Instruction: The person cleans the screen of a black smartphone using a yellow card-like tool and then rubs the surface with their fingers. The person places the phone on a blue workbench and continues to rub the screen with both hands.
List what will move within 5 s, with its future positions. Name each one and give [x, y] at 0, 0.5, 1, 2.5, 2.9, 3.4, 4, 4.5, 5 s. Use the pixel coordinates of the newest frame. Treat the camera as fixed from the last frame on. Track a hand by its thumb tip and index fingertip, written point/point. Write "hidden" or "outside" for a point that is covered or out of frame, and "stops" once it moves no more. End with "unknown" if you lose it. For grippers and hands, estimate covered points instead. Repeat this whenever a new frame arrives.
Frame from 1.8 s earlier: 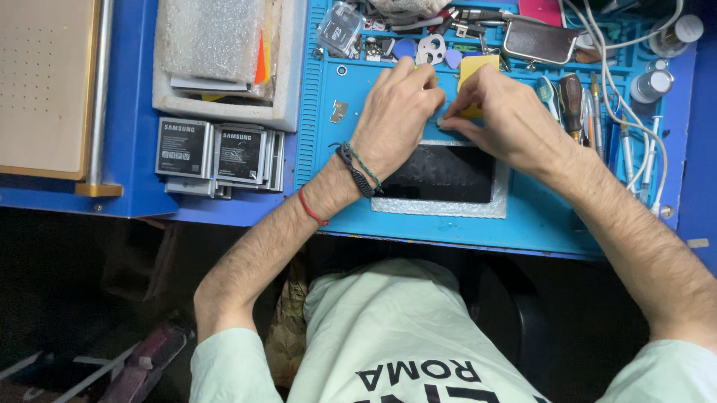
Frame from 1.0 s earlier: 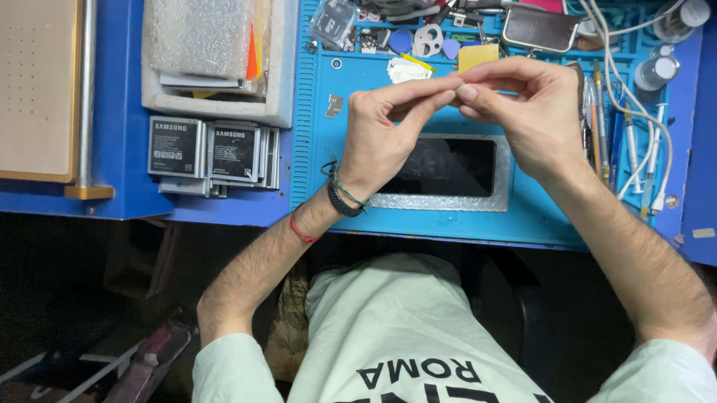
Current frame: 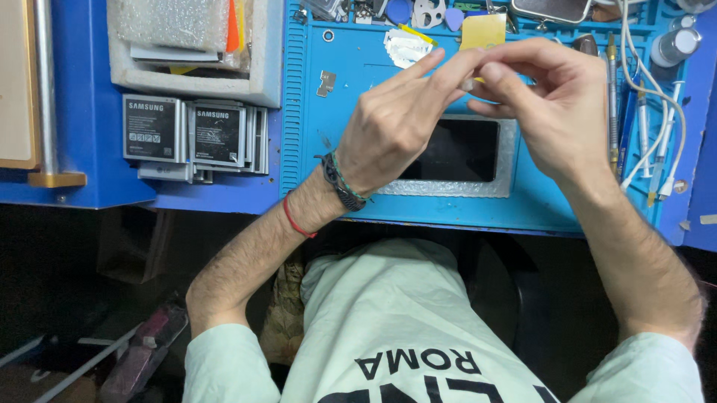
small grey-white adhesive wad: [468, 84] [481, 101] [499, 155] [503, 149] [495, 154] [490, 162] [496, 155] [500, 154] [515, 143]
left hand: [464, 89]/[477, 56] [437, 123]/[465, 63] [457, 184]/[442, 120] [459, 181]/[474, 137] [457, 182]/[469, 142] stops
right hand: [485, 70]/[485, 57] [478, 104]/[497, 76] [509, 153]/[519, 156] [519, 144]/[516, 145] [501, 184]/[498, 182] [501, 191]/[503, 194] [508, 175]/[519, 187] [503, 158]/[533, 165] [522, 135]/[563, 144]

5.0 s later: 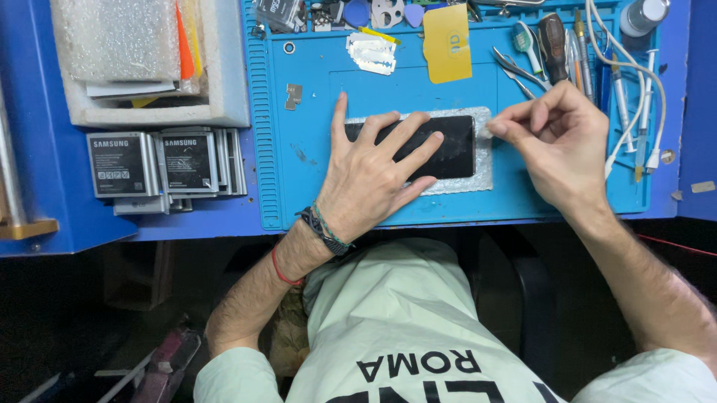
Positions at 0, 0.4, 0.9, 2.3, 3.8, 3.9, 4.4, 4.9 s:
small grey-white adhesive wad: [486, 131] [465, 148] [461, 147] [455, 148] [449, 140] [452, 150] [447, 142] [445, 144]
left hand: [432, 177]/[438, 137] [431, 178]/[437, 137] [432, 178]/[437, 136] [432, 180]/[430, 123] [433, 179]/[433, 137] [432, 179]/[433, 137] [434, 181]/[423, 115] [433, 180]/[421, 115]
right hand: [493, 121]/[533, 127] [477, 135]/[479, 144] [476, 175]/[474, 142] [466, 189]/[465, 141] [455, 176]/[463, 130] [459, 198]/[471, 153] [444, 182]/[462, 132] [446, 181]/[458, 131]

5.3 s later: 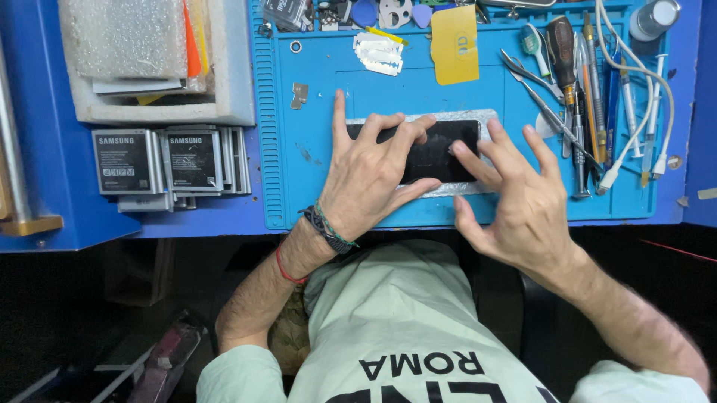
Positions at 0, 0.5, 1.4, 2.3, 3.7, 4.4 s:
small grey-white adhesive wad: [453, 150] [466, 171] [459, 166] [455, 155] [449, 165] [446, 159]
right hand: [459, 195]/[472, 146] [479, 202]/[501, 171] [467, 203]/[485, 161] [451, 187]/[467, 141] [459, 196]/[490, 135] [437, 243]/[461, 151]

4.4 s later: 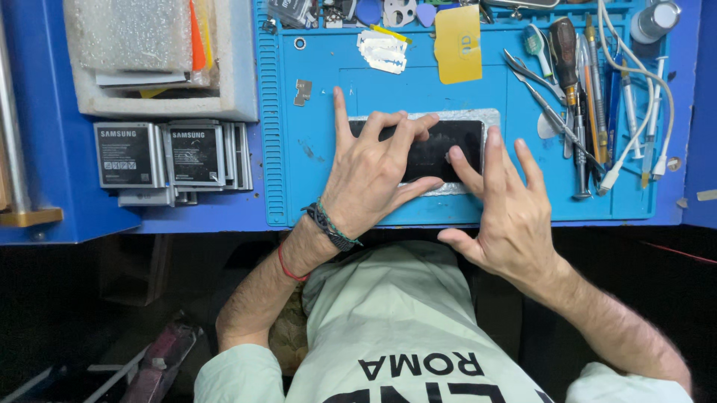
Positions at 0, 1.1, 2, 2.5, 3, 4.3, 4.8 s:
small grey-white adhesive wad: [449, 158] [447, 146] [452, 143] [454, 141] hidden [452, 141] [446, 142]
left hand: [441, 183]/[433, 113] [442, 183]/[434, 111] [443, 183]/[430, 110] [443, 185]/[428, 110] [442, 181]/[428, 140] [449, 211]/[423, 149] [456, 220]/[424, 160]
right hand: [439, 241]/[464, 150] [425, 222]/[456, 119] [463, 141]/[474, 130] [486, 164]/[478, 115] [482, 158]/[479, 99] [486, 168]/[498, 104] [478, 171]/[454, 130]

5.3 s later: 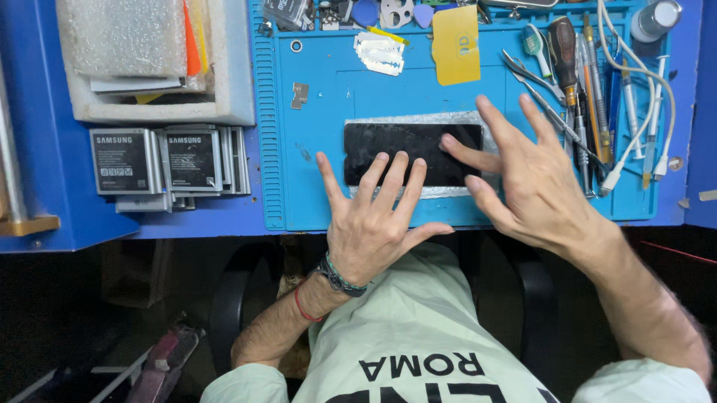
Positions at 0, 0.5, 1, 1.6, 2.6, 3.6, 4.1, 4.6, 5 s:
small grey-white adhesive wad: [444, 146] [444, 145] [442, 143] [438, 144] [432, 143] [446, 161] [454, 165] [447, 160] [448, 162]
right hand: [470, 178]/[450, 133] [468, 181]/[456, 126] [462, 191]/[447, 134] [457, 186]/[445, 129] [443, 194]/[439, 127] [458, 227]/[453, 166] [471, 180]/[483, 145] [462, 195]/[467, 140] [470, 199]/[470, 142]

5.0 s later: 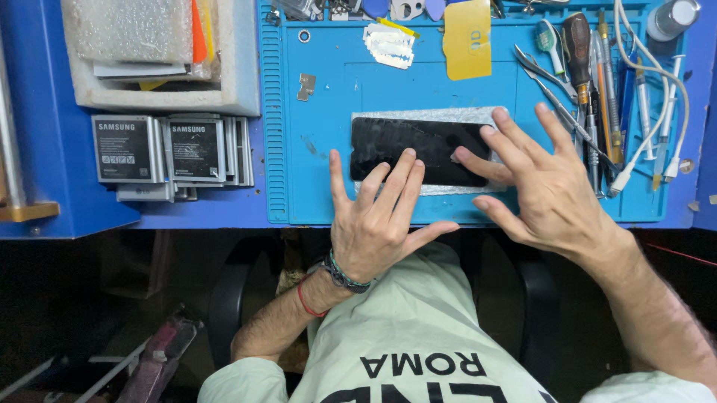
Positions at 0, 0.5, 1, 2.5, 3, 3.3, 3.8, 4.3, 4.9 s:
small grey-white adhesive wad: [455, 158] [442, 150] hidden [438, 149] [435, 143] [429, 139] stops
right hand: [476, 196]/[478, 138] [468, 186]/[448, 135] [457, 188]/[435, 137] [438, 241]/[441, 140] [432, 260]/[441, 131] [435, 250]/[433, 123] [431, 239]/[475, 93] [427, 237]/[469, 98] [431, 245]/[463, 106]

